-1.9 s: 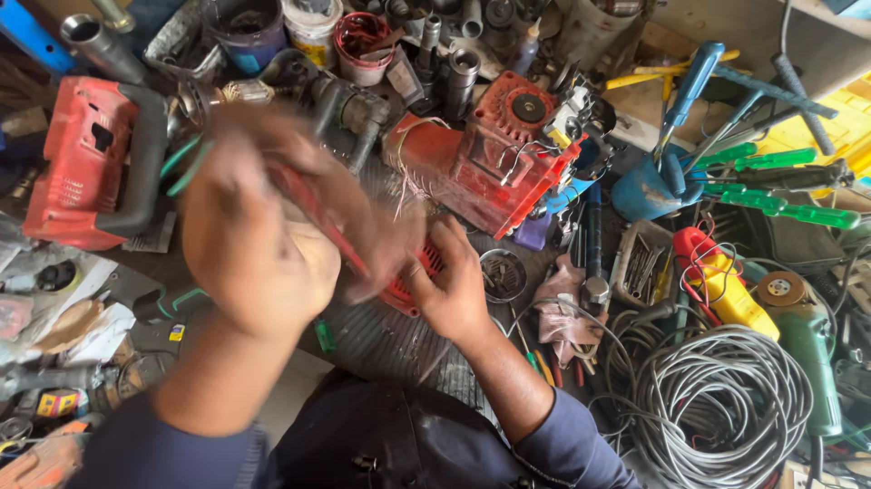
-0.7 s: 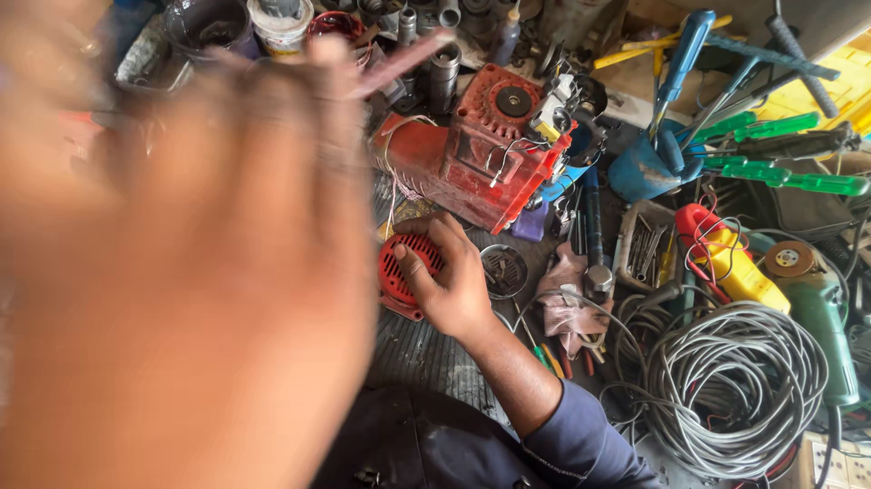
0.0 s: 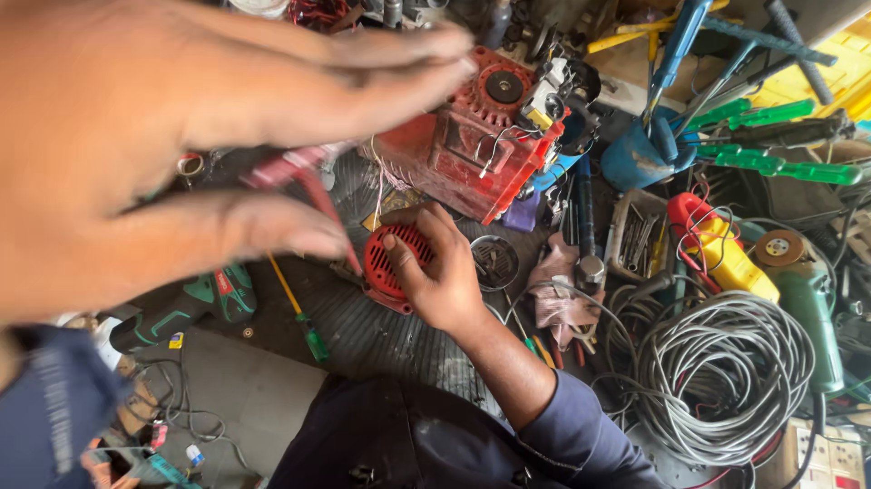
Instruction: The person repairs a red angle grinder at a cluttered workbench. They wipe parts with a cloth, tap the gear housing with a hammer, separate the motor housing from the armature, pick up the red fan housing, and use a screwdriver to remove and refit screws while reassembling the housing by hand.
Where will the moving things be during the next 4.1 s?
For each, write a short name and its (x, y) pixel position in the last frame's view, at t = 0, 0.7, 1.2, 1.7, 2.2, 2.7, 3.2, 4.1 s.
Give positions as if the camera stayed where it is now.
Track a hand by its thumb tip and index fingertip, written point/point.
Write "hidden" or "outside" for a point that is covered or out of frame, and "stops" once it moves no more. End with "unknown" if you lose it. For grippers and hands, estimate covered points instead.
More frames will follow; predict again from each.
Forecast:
red T-handle socket wrench: (317, 193) (308, 269) (384, 219) (390, 208) (203, 226) (328, 152) (272, 195) (272, 195)
red power tool with yellow-taped nose: (384, 261) (365, 272) (358, 285) (360, 287) (389, 272) (387, 275) (368, 302) (363, 322)
left hand: (426, 210)/(426, 142) (264, 232)/(266, 149) (307, 217)/(330, 152) (320, 159)/(362, 118) (317, 246)/(350, 260) (268, 180)/(291, 184) (317, 281)/(325, 229) (277, 407)/(303, 339)
right hand: (393, 245)/(390, 227) (400, 255)/(386, 230) (396, 270)/(382, 240) (399, 271)/(386, 244) (414, 253)/(412, 227) (411, 258)/(418, 241) (361, 385)/(369, 316) (504, 268)/(497, 261)

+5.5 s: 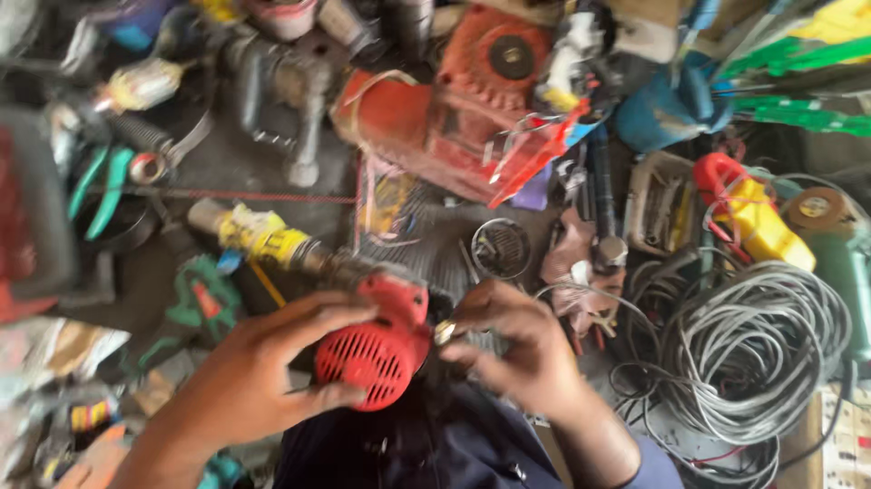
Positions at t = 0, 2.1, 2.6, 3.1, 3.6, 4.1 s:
red power tool with yellow-taped nose: (374, 306) (402, 311) (386, 339) (372, 330) (353, 354) (358, 340)
carbon brush with brass end: (444, 331) hidden (293, 376) (287, 384) (260, 422) (251, 406)
left hand: (365, 398)/(372, 312) (334, 379)/(317, 369) (307, 376)/(316, 353) (305, 383)/(310, 364) (256, 427)/(295, 409) (251, 413)/(281, 384)
right hand: (449, 352)/(454, 329) (246, 247)/(264, 221) (429, 414)/(420, 362) (421, 421)/(427, 389) (384, 459)/(388, 416) (399, 447)/(403, 410)

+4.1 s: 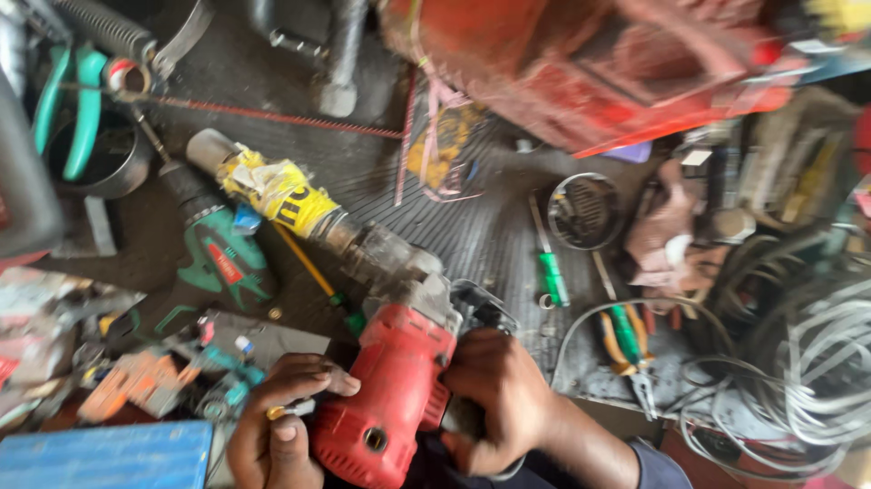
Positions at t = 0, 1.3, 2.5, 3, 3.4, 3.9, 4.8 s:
red power tool with yellow-taped nose: (408, 319) (436, 269) (445, 287) (418, 316) (405, 324) (393, 314) (403, 322)
carbon brush with brass end: (288, 410) (317, 329) (429, 289) (357, 418) (348, 381) (358, 403) (379, 442)
small black brush cap: hidden hidden hidden hidden (427, 357) (422, 335) (416, 343)
left hand: (290, 424)/(322, 377) (337, 341)/(298, 313) (437, 303)/(444, 282) (374, 420)/(373, 409) (349, 405)/(349, 379) (337, 412)/(361, 389) (370, 464)/(372, 434)
right hand: (454, 441)/(457, 397) (590, 217)/(597, 191) (564, 194)/(578, 189) (528, 307)/(542, 287) (433, 375)/(425, 347) (430, 350)/(424, 327) (424, 360)/(418, 337)

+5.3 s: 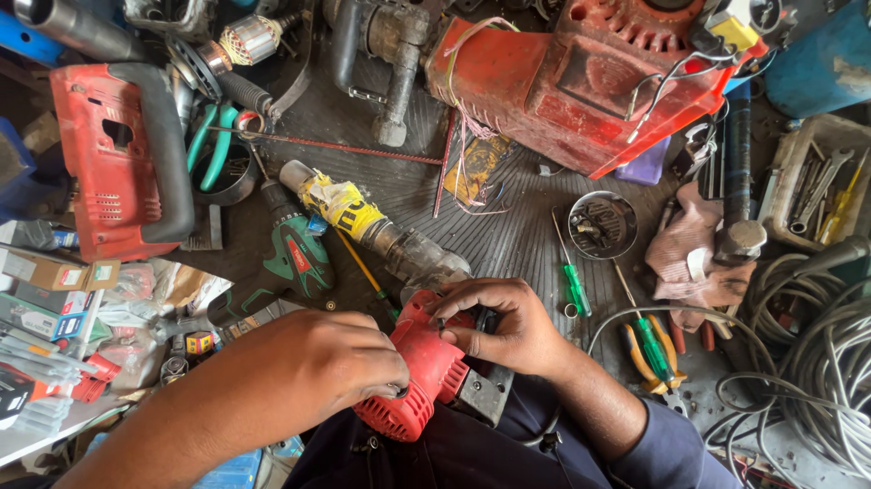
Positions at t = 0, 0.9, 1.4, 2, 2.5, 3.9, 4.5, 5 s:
red power tool with yellow-taped nose: (430, 302) (428, 296) (424, 300) (418, 300) (416, 301) (405, 309) (403, 307) (407, 294)
small black brush cap: (440, 325) (441, 324) (440, 328) (420, 361) (409, 370) (388, 390) stops
left hand: (382, 403)/(387, 386) (380, 389)/(382, 381) (376, 398)/(377, 391) (370, 424)/(371, 407) (367, 420)/(371, 407) (363, 402)/(366, 380) (362, 395)/(359, 374) (357, 391)/(357, 370)
right hand: (447, 341)/(442, 318) (451, 340)/(443, 320) (449, 341)/(438, 325) (433, 373)/(432, 363) (422, 377)/(420, 365) (412, 403)/(393, 388) (407, 401)/(398, 389) (418, 404)/(399, 392)

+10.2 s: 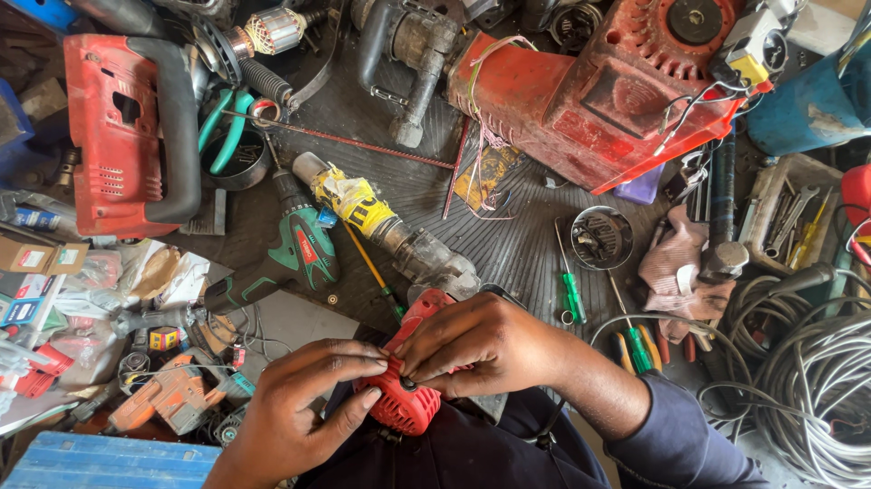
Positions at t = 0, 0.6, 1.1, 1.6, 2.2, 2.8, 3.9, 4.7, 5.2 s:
left hand: (374, 394)/(376, 364) (376, 395)/(378, 365) (375, 396)/(377, 363) (385, 391)/(391, 368) (386, 379)/(388, 354) (397, 402)/(398, 380) (397, 399)/(401, 382) (375, 413)/(393, 386) (392, 416)/(395, 392)
right hand: (434, 391)/(422, 380) (427, 389)/(417, 375) (428, 386)/(416, 373) (429, 389)/(420, 377) (421, 392)/(416, 380) (424, 396)/(421, 374) (434, 426)/(420, 336) (432, 427)/(416, 339) (435, 427)/(419, 347)

